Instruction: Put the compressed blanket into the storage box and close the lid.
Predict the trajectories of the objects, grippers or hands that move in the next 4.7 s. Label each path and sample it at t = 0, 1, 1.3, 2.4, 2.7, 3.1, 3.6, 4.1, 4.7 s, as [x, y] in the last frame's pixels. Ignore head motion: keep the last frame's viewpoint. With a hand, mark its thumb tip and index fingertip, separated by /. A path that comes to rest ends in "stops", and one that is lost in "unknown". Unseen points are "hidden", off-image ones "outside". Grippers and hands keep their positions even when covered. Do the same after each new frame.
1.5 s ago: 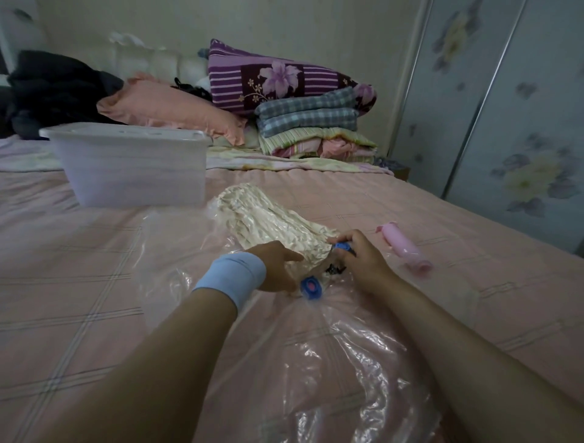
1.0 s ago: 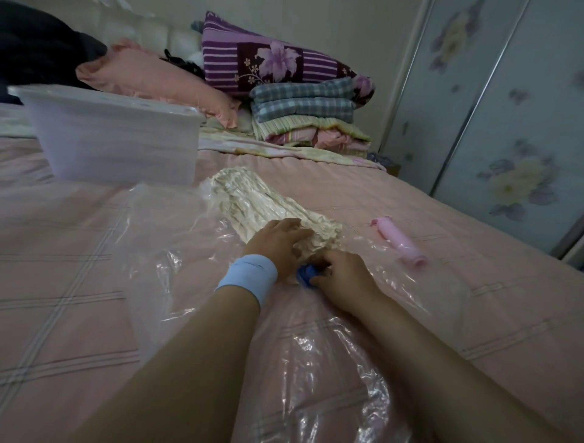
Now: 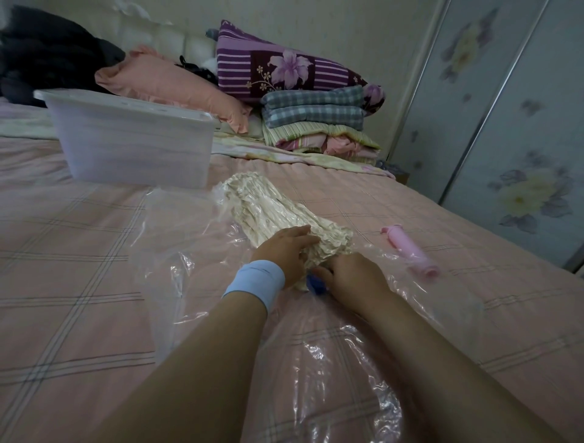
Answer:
cream blanket in clear vacuum bag: [281, 219] [280, 220] [280, 219] [283, 219] [281, 220] [283, 236] [286, 235] [259, 225] [246, 222]
blue valve cap: [317, 282] [315, 281] [316, 281] [330, 301] stops
left hand: [302, 249]/[318, 232] [301, 249]/[317, 233] [300, 250]/[317, 233] [284, 261]/[306, 229] [283, 269]/[290, 238] [256, 383]/[267, 303] [285, 382]/[291, 294] [234, 179]/[251, 176] [234, 246]/[232, 224]
right hand: [314, 267]/[333, 282] [317, 285]/[316, 281] [315, 277]/[321, 276] [313, 276]/[310, 266] [319, 310]/[307, 283] [280, 358]/[279, 295] [336, 314]/[344, 296] [290, 281]/[278, 246] [259, 257]/[259, 211]

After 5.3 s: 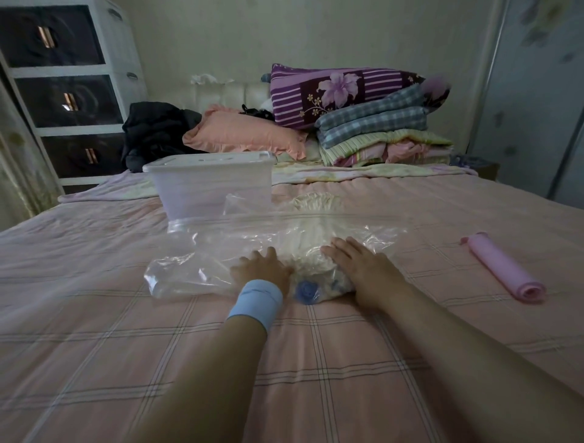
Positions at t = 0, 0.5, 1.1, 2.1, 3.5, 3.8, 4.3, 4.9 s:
cream blanket in clear vacuum bag: [308, 247] [323, 238] [324, 229] [295, 250] [300, 305] [299, 303] [307, 333] [329, 312]
left hand: [288, 263]/[268, 252] [357, 288]/[330, 225] [327, 264]/[307, 242] [247, 254]/[246, 219] [276, 280]/[273, 261] [281, 281]/[271, 262] [291, 287]/[274, 272] [241, 176]/[237, 157]
right hand: [355, 285]/[324, 243] [350, 276]/[336, 235] [358, 253]/[368, 199] [238, 274]/[249, 211] [302, 287]/[304, 258] [299, 285]/[307, 257] [302, 298]/[313, 276] [268, 185]/[259, 161]

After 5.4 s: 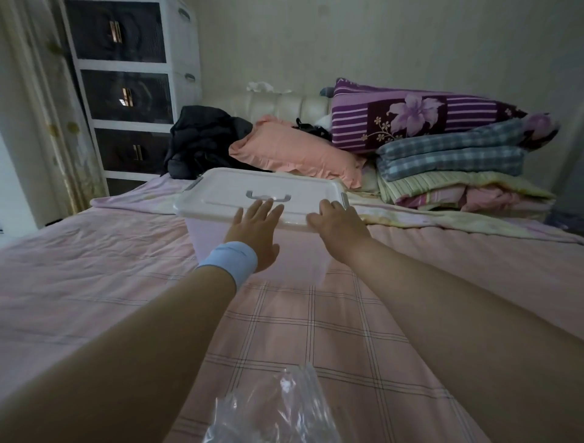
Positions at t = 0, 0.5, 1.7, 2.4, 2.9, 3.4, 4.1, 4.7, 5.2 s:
translucent plastic storage box: [263, 247] [340, 318] [438, 381] stops
white box lid with gray handle: [265, 196] [338, 238] [355, 271] [348, 267] [390, 264] [401, 279] [406, 282] [401, 276] [386, 255]
left hand: [277, 242]/[278, 200] [392, 292]/[391, 259] [482, 315]/[462, 275] [442, 294]/[430, 258] [386, 307]/[349, 279] [285, 274]/[299, 255] [253, 268]/[256, 255] [360, 306]/[350, 264] [405, 299]/[395, 270]
right hand: [335, 229]/[313, 216] [456, 290]/[420, 274] [538, 291]/[524, 303] [456, 306]/[445, 251] [516, 351]/[434, 295] [320, 302]/[321, 262] [317, 315]/[316, 269] [358, 317]/[362, 265] [456, 317]/[443, 277]

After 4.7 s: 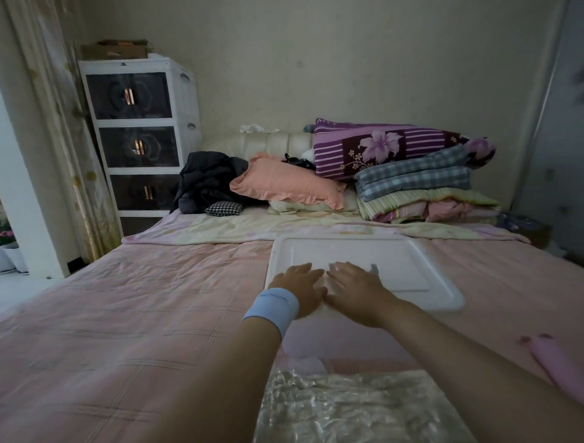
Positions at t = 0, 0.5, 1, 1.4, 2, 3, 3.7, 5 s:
cream blanket in clear vacuum bag: [354, 409] [354, 409] [354, 409] [354, 409] [354, 409] [398, 397] outside [366, 142]
white box lid with gray handle: [360, 272] [353, 259] [437, 235] [559, 316] [546, 344] stops
left hand: [325, 285]/[320, 265] [345, 278]/[344, 264] [431, 250]/[430, 224] [567, 317]/[547, 295] [458, 329]/[463, 323] outside/[342, 381] [399, 193]/[371, 198] [335, 234]/[330, 215]
right hand: [323, 289]/[326, 264] [372, 285]/[371, 266] [487, 277]/[461, 243] [577, 335]/[570, 306] [482, 339]/[464, 333] outside/[373, 435] [477, 209]/[438, 216] [368, 235]/[352, 221]

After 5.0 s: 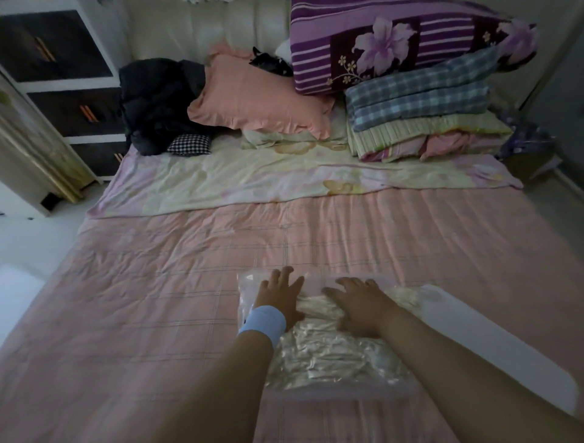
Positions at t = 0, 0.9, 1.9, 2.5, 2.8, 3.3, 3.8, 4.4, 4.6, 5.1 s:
cream blanket in clear vacuum bag: [328, 340] [330, 306] [326, 311] [324, 314] [323, 311] [322, 314] stops
left hand: [304, 311]/[301, 272] [327, 343]/[320, 292] [346, 337]/[350, 290] [331, 341]/[338, 293] [329, 344]/[335, 292] [299, 344]/[305, 295] [289, 334]/[295, 294] [340, 328]/[342, 290] [336, 346]/[343, 293] [341, 346]/[346, 292]
right hand: [337, 321]/[323, 285] [321, 312]/[319, 282] [360, 338]/[360, 287] [361, 336]/[345, 290] [357, 336]/[345, 290] [316, 338]/[317, 292] [312, 348]/[313, 293] [364, 333]/[353, 291] [364, 333]/[353, 289] [364, 330]/[353, 286]

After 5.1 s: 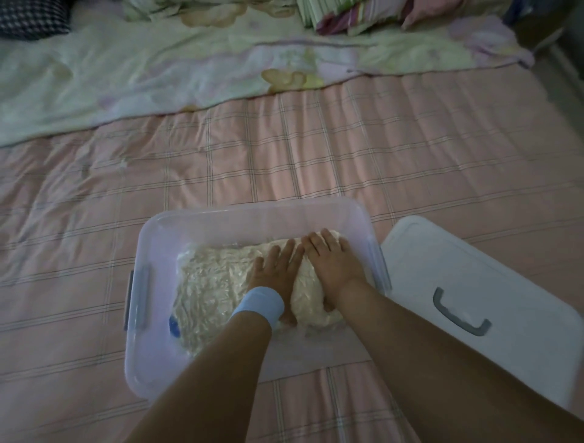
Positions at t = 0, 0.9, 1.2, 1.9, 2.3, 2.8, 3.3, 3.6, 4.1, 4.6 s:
cream blanket in clear vacuum bag: [260, 290] [283, 321] [283, 321] [283, 321] [283, 321] hidden hidden hidden hidden hidden
white box lid with gray handle: [470, 309] [451, 308] [456, 284] [369, 219] [263, 264] [258, 284] [253, 282] [253, 285] [254, 284] [274, 280]
left hand: [294, 319]/[299, 244] [455, 337]/[454, 297] [442, 345]/[460, 295] [397, 302]/[394, 222] [256, 366]/[256, 281] [261, 329]/[242, 299] [301, 283]/[279, 249] [334, 304]/[332, 248] [310, 305]/[314, 259] [151, 314]/[116, 275]
right hand: [326, 292]/[308, 232] [462, 389]/[467, 313] [483, 352]/[483, 296] [440, 321]/[400, 266] [295, 362]/[264, 294] [307, 332]/[301, 276] [363, 287]/[376, 242] [371, 287]/[377, 282] [379, 285]/[377, 255] [181, 337]/[177, 284]

